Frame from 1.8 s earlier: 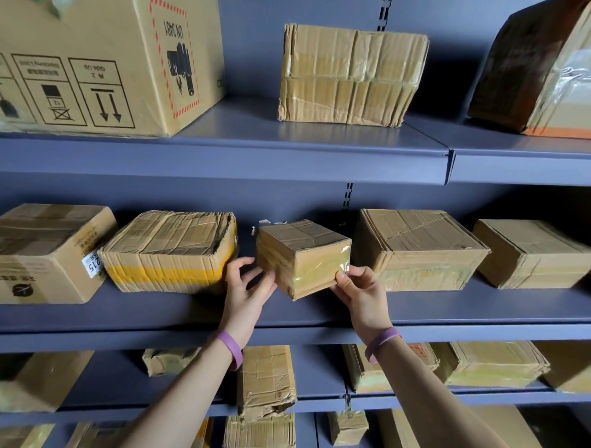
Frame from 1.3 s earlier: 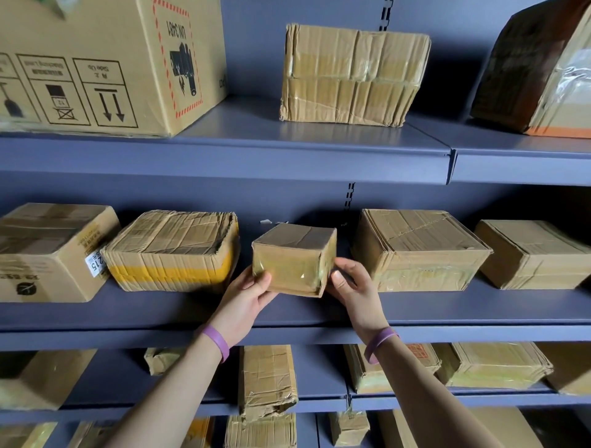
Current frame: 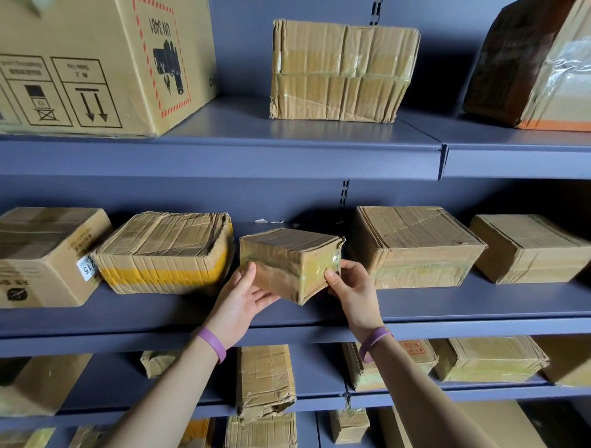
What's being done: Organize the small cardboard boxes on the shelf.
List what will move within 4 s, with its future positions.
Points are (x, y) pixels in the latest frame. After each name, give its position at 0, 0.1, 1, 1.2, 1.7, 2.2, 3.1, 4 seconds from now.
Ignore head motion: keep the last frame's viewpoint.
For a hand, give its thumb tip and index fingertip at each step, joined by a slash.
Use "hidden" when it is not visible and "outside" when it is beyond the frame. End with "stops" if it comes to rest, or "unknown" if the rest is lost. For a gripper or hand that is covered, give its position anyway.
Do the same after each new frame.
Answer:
small cardboard box with greenish tape: (291, 264) (293, 262) (303, 255) (302, 252) (307, 255) (299, 258) (304, 253) (299, 260)
left hand: (256, 264)/(265, 261) (259, 265)/(266, 261) (275, 274)/(273, 259) (271, 279)/(270, 259) (279, 271)/(278, 268) (276, 272)/(273, 258) (270, 276)/(271, 257) (275, 290)/(271, 282)
right hand: (327, 272)/(331, 267) (328, 272)/(335, 262) (326, 284)/(330, 259) (330, 268)/(330, 259) (330, 268)/(332, 267) (318, 278)/(326, 268) (327, 283)/(331, 257) (329, 292)/(327, 266)

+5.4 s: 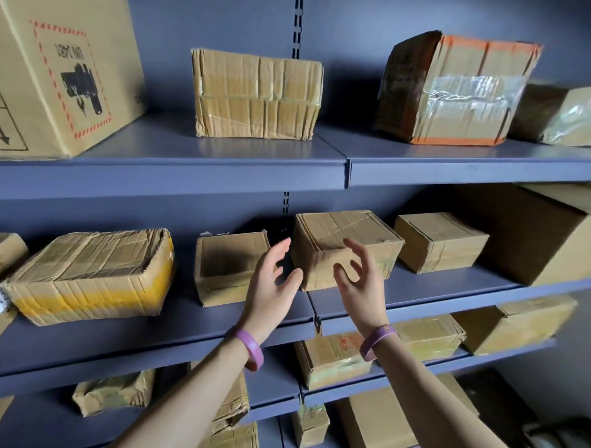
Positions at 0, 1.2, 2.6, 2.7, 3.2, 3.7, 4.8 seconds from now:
medium cardboard box with diagonal crease: (347, 246) (389, 260) (405, 275) (405, 276) (400, 283) (404, 274) (398, 283)
left hand: (295, 272)/(291, 239) (344, 270)/(344, 264) (400, 276)/(373, 261) (411, 274)/(367, 264) (385, 286)/(362, 268) (369, 285)/(335, 269) (355, 281)/(326, 270)
right hand: (336, 266)/(340, 242) (431, 248)/(415, 243) (432, 251)/(423, 252) (442, 247)/(420, 246) (424, 261)/(407, 253) (424, 255)/(426, 242) (444, 263)/(416, 252)

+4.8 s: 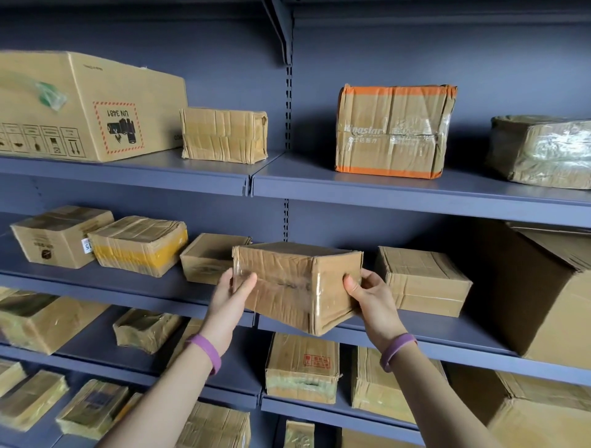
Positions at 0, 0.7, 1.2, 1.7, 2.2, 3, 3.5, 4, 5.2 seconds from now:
medium cardboard box with diagonal crease: (297, 285) (289, 279) (304, 283) (310, 277) (298, 279) (294, 277) (296, 279) (299, 274) (310, 261)
left hand: (254, 272)/(245, 262) (261, 262)/(264, 263) (252, 264)/(257, 266) (269, 258)/(259, 258) (263, 300)/(257, 268) (255, 265)/(239, 257) (258, 274)/(253, 262) (250, 268)/(252, 266) (264, 262)/(261, 253)
right hand: (342, 278)/(345, 271) (338, 273)/(331, 273) (350, 274)/(346, 276) (342, 283)/(351, 276) (337, 272)/(341, 259) (332, 287)/(336, 268) (329, 283)/(338, 269) (329, 293)/(344, 274) (351, 273)/(358, 260)

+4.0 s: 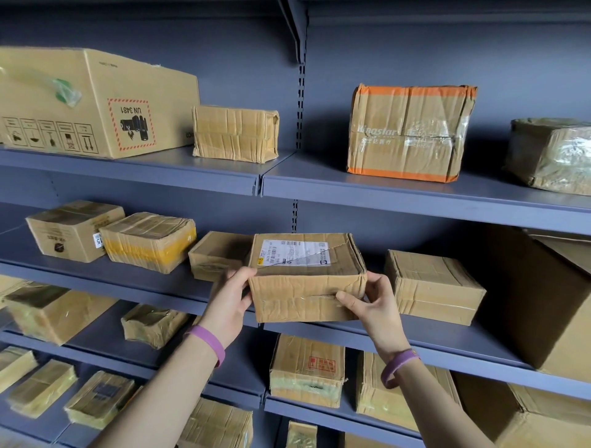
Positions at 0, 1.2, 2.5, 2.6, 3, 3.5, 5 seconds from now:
medium cardboard box with diagonal crease: (307, 276) (319, 263) (317, 270) stops
small plain cardboard box: (435, 285) (435, 285) (435, 285) (435, 285) (435, 285) (435, 285) (438, 314)
left hand: (258, 269)/(260, 266) (272, 263)/(269, 254) (290, 252)/(284, 235) (301, 242)/(297, 227) (376, 254)/(375, 235) (428, 295)/(390, 260) (414, 306)/(370, 273)
right hand: (337, 297)/(353, 278) (360, 277)/(368, 264) (343, 281)/(371, 258) (343, 269)/(372, 250) (428, 263)/(441, 251) (465, 298)/(488, 286) (507, 345)/(471, 324)

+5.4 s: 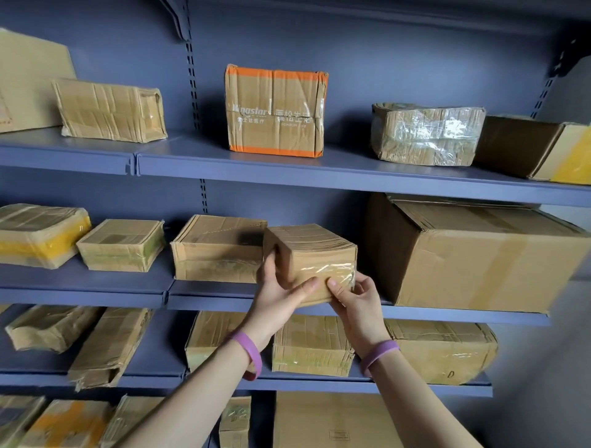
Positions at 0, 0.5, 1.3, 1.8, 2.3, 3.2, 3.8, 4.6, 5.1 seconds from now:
small plain cardboard box: (310, 262) (308, 284) (304, 280) (314, 274) (306, 285) (307, 285) (296, 300) (302, 298) (299, 287)
left hand: (322, 276)/(286, 244) (275, 281)/(280, 272) (271, 283)/(269, 266) (289, 289)/(266, 254) (271, 286)/(274, 272) (278, 271)/(274, 266) (264, 267)/(258, 273) (269, 296)/(260, 268) (265, 274)/(259, 276)
right hand: (330, 281)/(337, 273) (348, 283)/(337, 276) (360, 281)/(341, 279) (344, 290)/(342, 282) (352, 288)/(348, 280) (330, 300)/(346, 286) (324, 304)/(338, 284) (333, 296)/(342, 283) (327, 312)/(343, 289)

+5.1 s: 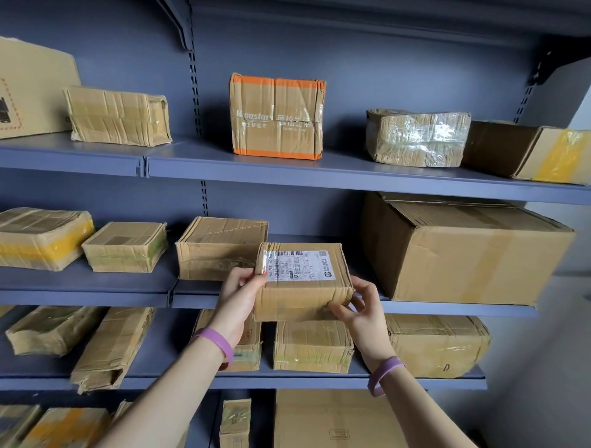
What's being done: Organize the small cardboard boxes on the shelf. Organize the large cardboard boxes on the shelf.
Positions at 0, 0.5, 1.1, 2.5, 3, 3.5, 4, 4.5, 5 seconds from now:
small plain cardboard box: (303, 281) (305, 286) (315, 264) (316, 254) stops
large cardboard box with brown tape: (465, 249) (465, 249) (465, 249) (465, 249) (465, 249) (465, 249) (477, 252) (465, 252) (485, 268)
left hand: (270, 269)/(264, 271) (264, 305)/(263, 267) (280, 256)/(272, 253) (293, 280)/(280, 265) (315, 280)/(313, 266) (415, 261)/(397, 239) (434, 261)/(395, 249) (434, 269)/(394, 253) (434, 295)/(405, 274)
right hand: (329, 305)/(343, 283) (337, 287)/(345, 273) (359, 263)/(356, 271) (338, 281)/(352, 263) (356, 288)/(367, 267) (470, 279)/(479, 257) (547, 270)/(557, 257) (524, 266)/(534, 253) (565, 296)/(574, 282)

